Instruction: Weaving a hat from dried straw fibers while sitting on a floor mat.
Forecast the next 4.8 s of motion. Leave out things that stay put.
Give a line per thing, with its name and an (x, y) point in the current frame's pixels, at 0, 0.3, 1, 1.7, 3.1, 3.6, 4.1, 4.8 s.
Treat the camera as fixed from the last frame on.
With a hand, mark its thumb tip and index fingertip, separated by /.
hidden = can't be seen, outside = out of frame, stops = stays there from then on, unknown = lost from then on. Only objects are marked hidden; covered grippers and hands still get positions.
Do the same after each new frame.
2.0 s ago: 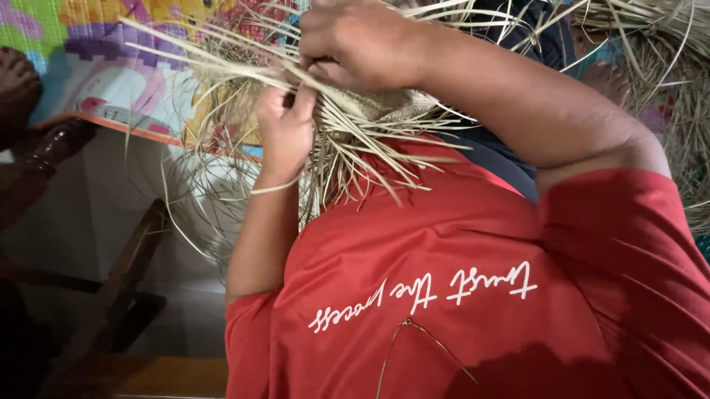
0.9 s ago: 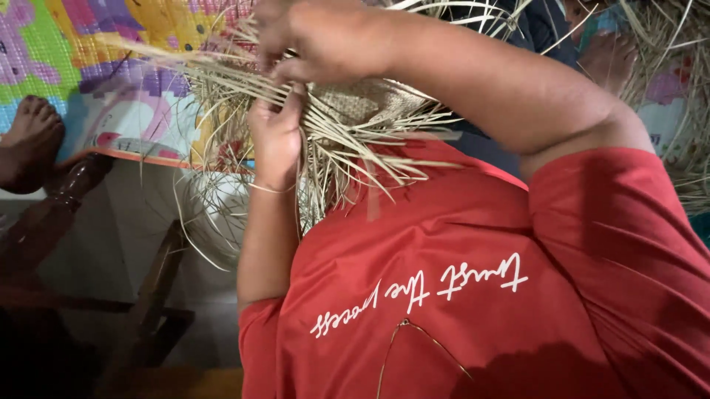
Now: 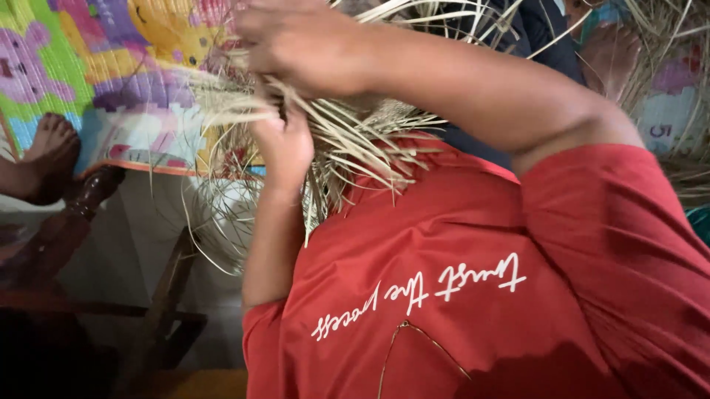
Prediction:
partly woven straw hat: (338, 102) (337, 100) (344, 100) (345, 100) (340, 97) (341, 86) (343, 89) (339, 92)
left hand: (295, 93)/(277, 70) (298, 93)/(300, 91) (299, 93)/(306, 95) (302, 92)/(308, 99) (297, 83)/(301, 98) (302, 74)/(303, 75) (295, 69)/(291, 96) (299, 71)/(300, 83)
right hand: (278, 79)/(274, 75) (266, 72)/(265, 67) (298, 81)/(294, 77) (289, 77)/(284, 76) (298, 62)/(283, 56) unknown

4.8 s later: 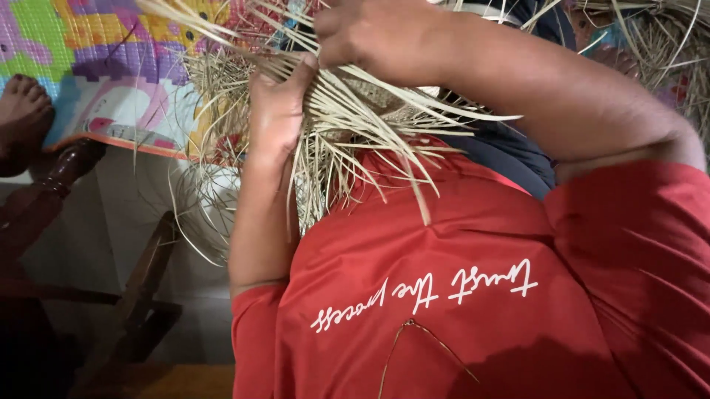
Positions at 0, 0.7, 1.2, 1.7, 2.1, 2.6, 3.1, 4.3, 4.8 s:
partly woven straw hat: (353, 89) (360, 91) (362, 91) (371, 72) (372, 71) (372, 79) (370, 68) stops
left hand: (313, 65)/(313, 78) (313, 67)/(317, 75) (319, 66)/(315, 78) (312, 65)/(313, 78) (313, 66)/(290, 111) (328, 86)/(325, 105) (327, 87)/(310, 101) (323, 90)/(317, 82) (312, 98)/(325, 101)
right hand: (338, 64)/(324, 69) (317, 55)/(312, 50) (311, 54)/(317, 59) outside (425, 1)/outside (412, 9)/(419, 22) (413, 2)/(417, 12) (409, 14)/(410, 11) (410, 15)/(413, 17)

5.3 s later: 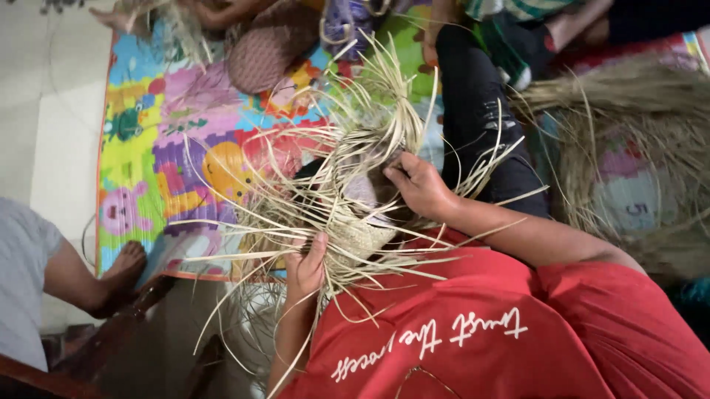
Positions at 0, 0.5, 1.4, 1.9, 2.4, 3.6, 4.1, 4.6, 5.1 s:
partly woven straw hat: (357, 208) (368, 203) (381, 190) (385, 185) (369, 189) (370, 183) (375, 178) (385, 173) (378, 186)
left hand: (324, 235)/(331, 244) (340, 225)/(340, 242) (334, 206)/(338, 199) (344, 196)/(330, 192) (331, 198)/(331, 197) (333, 192)/(321, 201) (351, 183)/(345, 182) (362, 196)/(357, 196) (342, 199)/(343, 205)
right hand: (386, 172)/(388, 173) (392, 167)/(393, 170) (413, 156)/(413, 161) (424, 148)/(428, 154) (405, 158)/(407, 162) (396, 158)/(404, 147) (415, 148)/(417, 146) (429, 138)/(431, 138) (418, 158)/(421, 136)

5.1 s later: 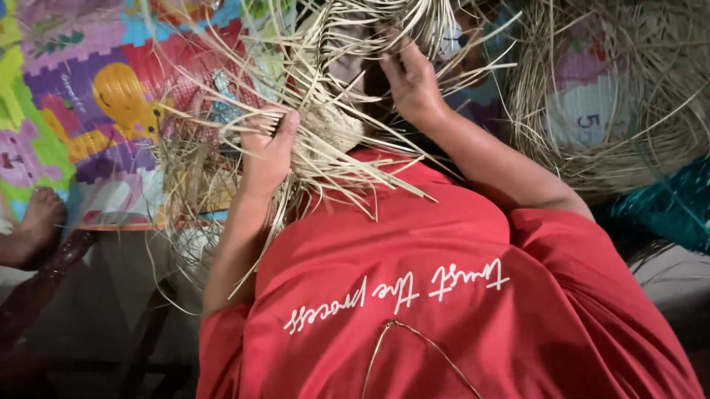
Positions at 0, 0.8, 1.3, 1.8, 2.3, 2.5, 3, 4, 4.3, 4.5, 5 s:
partly woven straw hat: (338, 94) (334, 123) (335, 121) (336, 126) (335, 120) (334, 121) (337, 124) (336, 119) (332, 115) (327, 122) (346, 116)
left hand: (296, 114)/(299, 122) (301, 117)/(308, 120) (309, 127)/(306, 111) (309, 122)/(311, 123) (293, 120)/(295, 116) (292, 117)/(298, 123) (300, 121)/(303, 114) (279, 113)/(288, 111) (307, 109)/(311, 103) (313, 112)/(317, 111) (310, 112)/(310, 115)
right hand: (385, 53)/(387, 22) (326, 111)/(304, 107) (313, 106)/(302, 108) (320, 129)/(312, 118) (310, 119)/(308, 115) (322, 111)/(320, 113) (312, 108)/(312, 99) (322, 110)/(309, 106) (341, 121)/(324, 121) (339, 116)/(317, 115) (311, 83)/(314, 81)

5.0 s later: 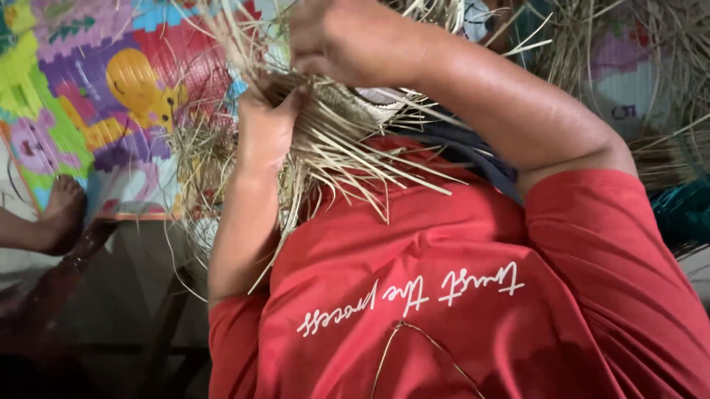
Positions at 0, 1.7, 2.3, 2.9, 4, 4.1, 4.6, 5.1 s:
left hand: (307, 91)/(307, 95) (302, 93)/(294, 87) (293, 88)/(302, 93) (298, 82)/(298, 81) (296, 87)/(300, 94) (290, 95)/(296, 107) (287, 91)/(290, 78) (290, 91)/(291, 95)
right hand: (299, 60)/(303, 58) (291, 30)/outside (338, 81)/(340, 76) (296, 73)/(296, 69) (306, 88)/(306, 76) (290, 78)/(284, 65) (297, 70)/(287, 60) (318, 80)/(309, 81)

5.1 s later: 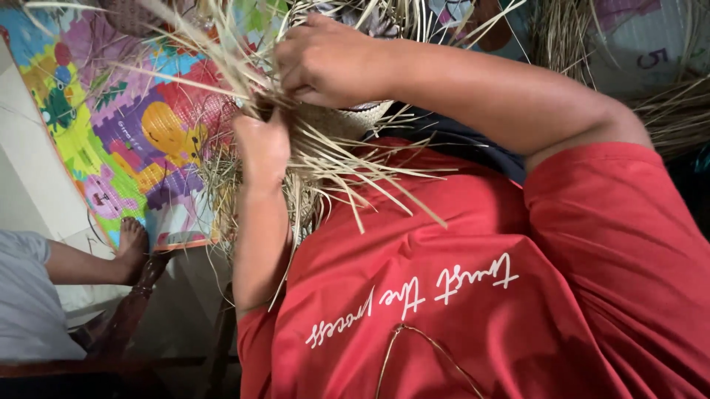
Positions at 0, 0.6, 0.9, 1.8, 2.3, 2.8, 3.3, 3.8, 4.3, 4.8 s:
partly woven straw hat: (327, 102) (327, 100) (325, 102) (326, 101) (328, 102) (328, 104) (331, 105) (330, 104) (333, 88) (337, 101)
left hand: (288, 110)/(288, 114) (281, 99)/(281, 93) (280, 95)/(280, 109) (281, 90)/(290, 98) (285, 101)/(284, 99) (286, 92)/(291, 94) (295, 92)/(295, 86) (297, 85)/(295, 88) (283, 88)/(269, 68) (288, 81)/(289, 78)
right hand: (305, 95)/(297, 98) (288, 79)/(273, 81) (305, 96)/(302, 95) (315, 89)/(307, 78) (208, 41)/(135, 33) (321, 82)/(303, 66) (296, 72)/(301, 74) (325, 85)/(317, 87) outside/(212, 25) (296, 74)/(285, 71)

